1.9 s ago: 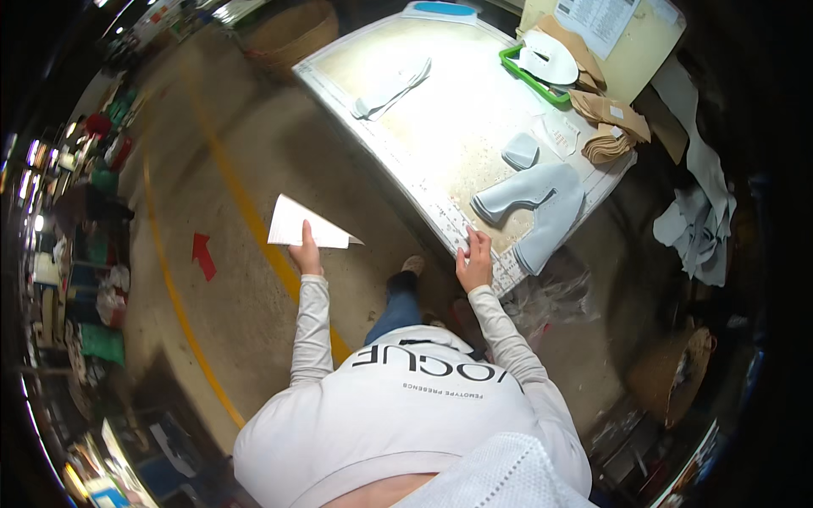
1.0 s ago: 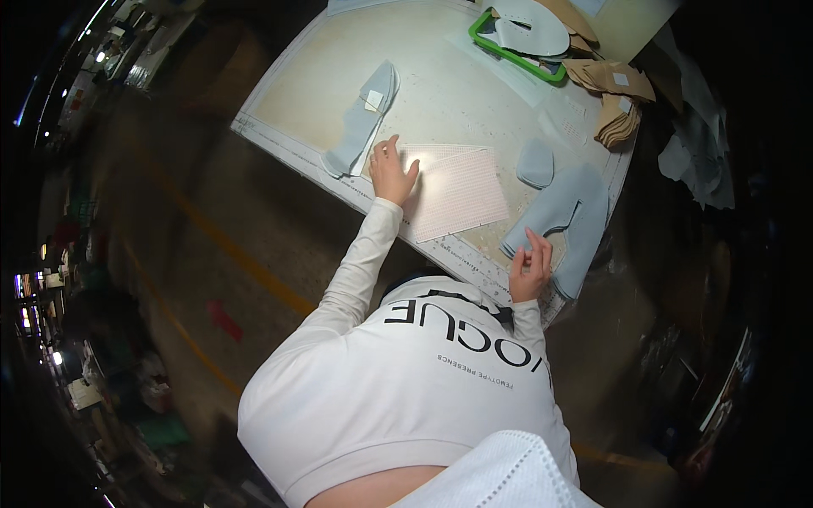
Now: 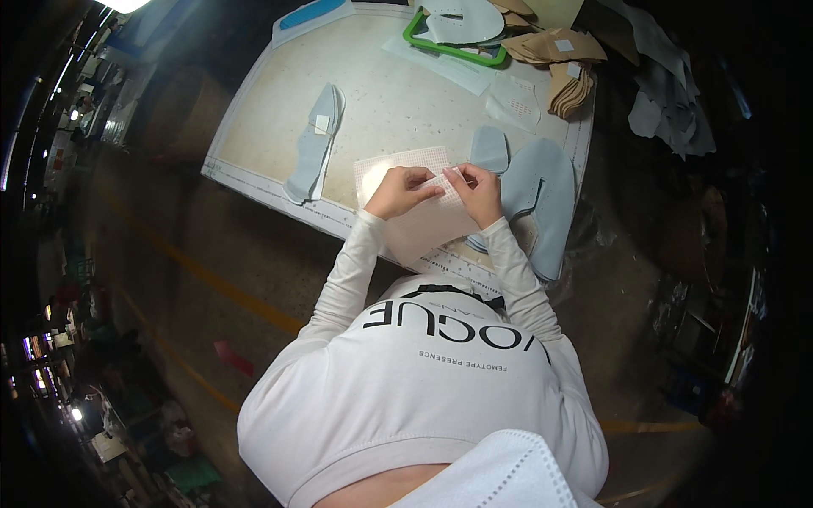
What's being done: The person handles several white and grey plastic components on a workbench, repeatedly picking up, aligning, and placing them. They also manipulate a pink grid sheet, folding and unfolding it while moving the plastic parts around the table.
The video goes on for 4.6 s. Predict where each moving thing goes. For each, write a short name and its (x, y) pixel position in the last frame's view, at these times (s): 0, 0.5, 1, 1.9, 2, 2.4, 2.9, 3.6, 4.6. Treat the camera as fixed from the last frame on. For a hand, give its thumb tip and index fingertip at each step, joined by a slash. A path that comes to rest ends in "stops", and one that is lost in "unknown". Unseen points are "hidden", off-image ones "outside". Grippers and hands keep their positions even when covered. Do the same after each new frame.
pink grid sticker sheet: (432, 218) (442, 232) (444, 226) (440, 222) (440, 222) (436, 219) (435, 219) (436, 224) (432, 178)
left hand: (440, 191)/(434, 186) (453, 187)/(456, 178) (460, 190)/(461, 186) (459, 194)/(462, 196) (458, 194)/(462, 195) (457, 196)/(460, 197) (457, 196)/(460, 198) (454, 200)/(454, 199) (471, 144)/(472, 127)
right hand: (447, 174)/(452, 176) (463, 197)/(460, 194) (468, 196)/(466, 190) (482, 199)/(483, 192) (481, 199)/(482, 193) (477, 199)/(479, 194) (473, 200)/(474, 189) (475, 202)/(479, 171) (549, 171)/(554, 172)

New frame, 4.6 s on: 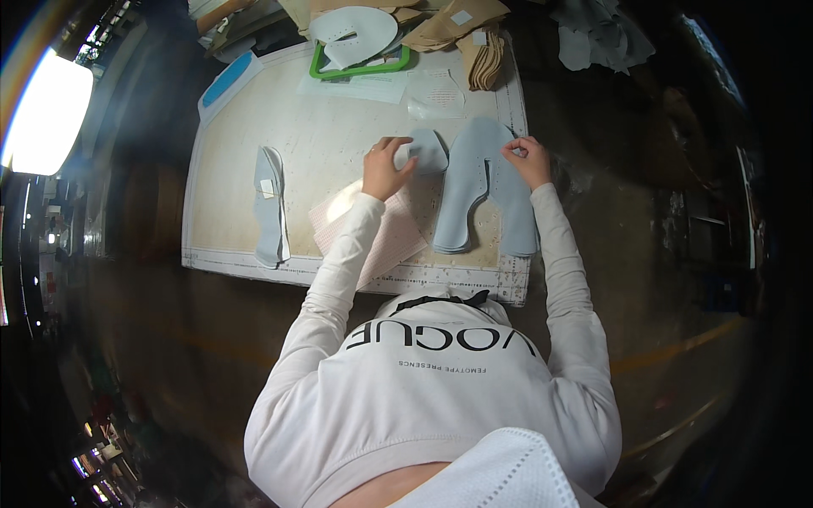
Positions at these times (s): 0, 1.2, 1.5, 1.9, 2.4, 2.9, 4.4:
left hand: (414, 159)/(409, 142) (476, 146)/(467, 124) (483, 133)/(482, 129) (474, 142)/(464, 126) (471, 145)/(464, 131) (477, 145)/(465, 129) (478, 169)/(469, 150)
right hand: (502, 152)/(507, 152) (493, 138)/(492, 136) (505, 125)/(509, 105) (498, 134)/(491, 113) (489, 138)/(482, 119) (486, 135)/(485, 100) (498, 138)/(497, 128)

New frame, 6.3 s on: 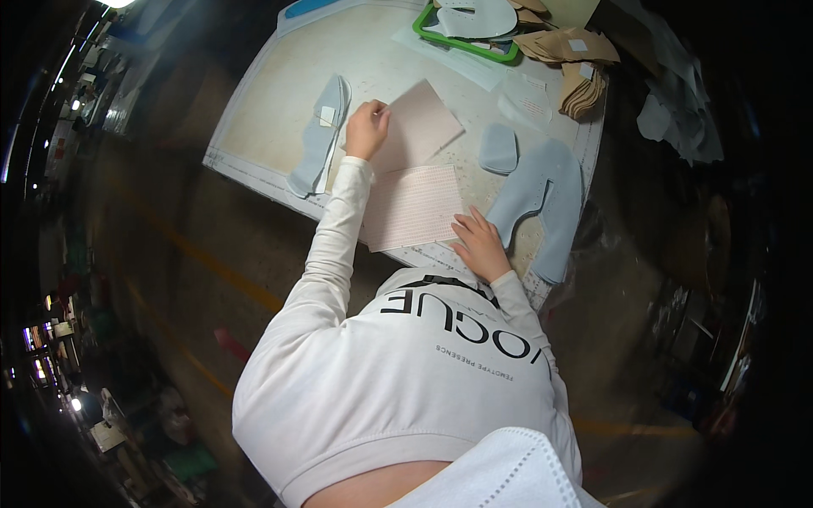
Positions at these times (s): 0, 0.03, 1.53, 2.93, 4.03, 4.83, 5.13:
pink grid sticker sheet: (413, 207) (414, 207) (384, 192) stops
pink grid sticker sheet: (417, 126) (413, 119) (452, 233) stops
left hand: (391, 117)/(386, 112) (383, 107)/(379, 102) (477, 201)/(477, 200) (470, 196)/(472, 195) stops
right hand: (455, 246)/(452, 227) (455, 245)/(453, 226) (490, 205)/(495, 191) (492, 202)/(497, 181) (494, 206)/(496, 198) (484, 207)/(483, 183) (482, 209)/(481, 185)

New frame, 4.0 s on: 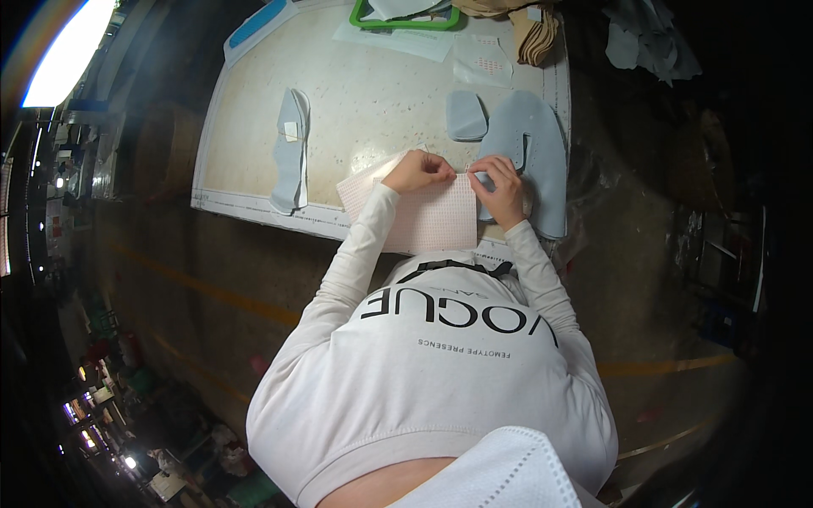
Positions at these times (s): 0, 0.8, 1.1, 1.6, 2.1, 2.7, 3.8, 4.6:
pink grid sticker sheet: (360, 190) (360, 190) (360, 190) hidden hidden (371, 169) (354, 156) (354, 156)
pink grid sticker sheet: (432, 213) (434, 216) (432, 218) (403, 192) (405, 208) (374, 166) (356, 155) (356, 155)
stack of small grey rounded pieces: (466, 116) (466, 116) (466, 116) (466, 116) (466, 116) (466, 116) (445, 152) (449, 147)
left hand: (448, 176)/(451, 176) (447, 176)/(449, 176) (448, 176)/(449, 176) (392, 156)/(388, 142) (377, 202)/(366, 185) (337, 153)/(328, 149) (444, 147)/(437, 134) (449, 156)/(446, 132)
right hand: (474, 175)/(474, 167) (464, 179)/(455, 155) (463, 181)/(454, 158) (485, 175)/(486, 150) (486, 171)/(489, 148) (499, 175)/(501, 154) (487, 154)/(490, 148) (469, 137)/(470, 134)

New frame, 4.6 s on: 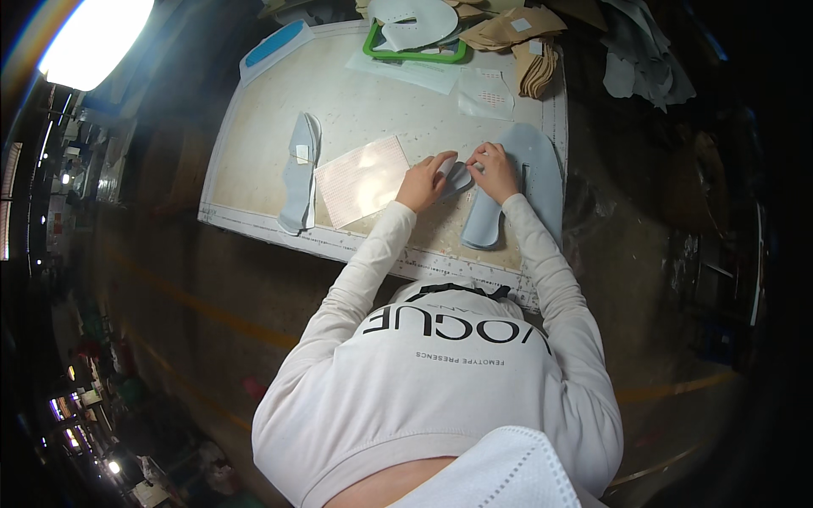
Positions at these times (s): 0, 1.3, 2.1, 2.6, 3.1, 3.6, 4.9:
stack of small grey rounded pieces: (452, 177) (450, 172) (451, 171) (450, 168) (452, 175) (449, 183) (480, 136)
left hand: (452, 185)/(450, 162) (452, 186)/(450, 164) (459, 188)/(452, 169) (453, 186)/(452, 168) (457, 187)/(447, 157) (444, 187)/(433, 162) (468, 130)/(460, 125)
right hand: (471, 167)/(472, 164) (466, 175)/(460, 140) (467, 169)/(454, 135) (466, 171)/(457, 139) (467, 156)/(465, 146) (461, 172)/(461, 150) (513, 203)/(512, 192)

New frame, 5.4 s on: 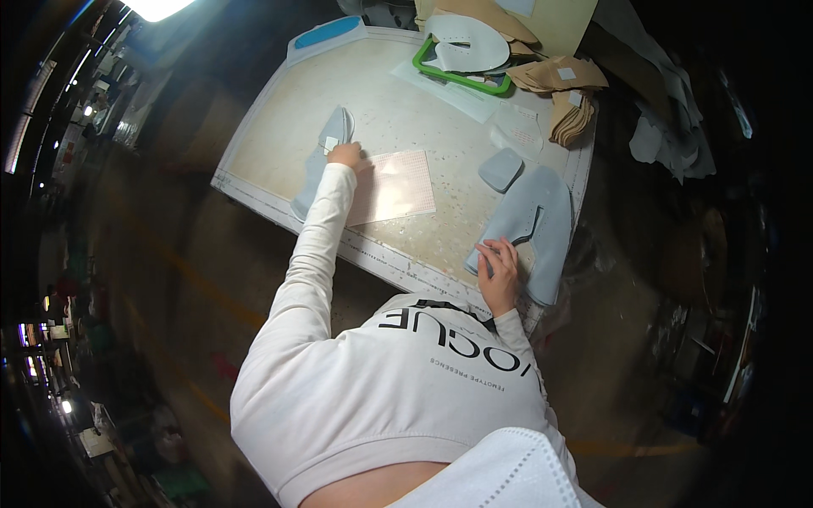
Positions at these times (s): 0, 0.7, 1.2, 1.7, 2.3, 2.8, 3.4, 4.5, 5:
pink grid sticker sheet: (391, 187) (409, 210) (391, 156) (434, 130) (423, 136) (435, 143) stops
pink grid sticker sheet: (393, 185) (415, 209) (404, 152) (452, 128) (437, 132) (448, 138) stops
left hand: (369, 164)/(358, 151) (372, 223)/(358, 206) (357, 176)/(352, 171) (404, 144)/(398, 138) (395, 145)/(393, 144) (412, 158)/(395, 148) (480, 223)/(483, 201) unknown

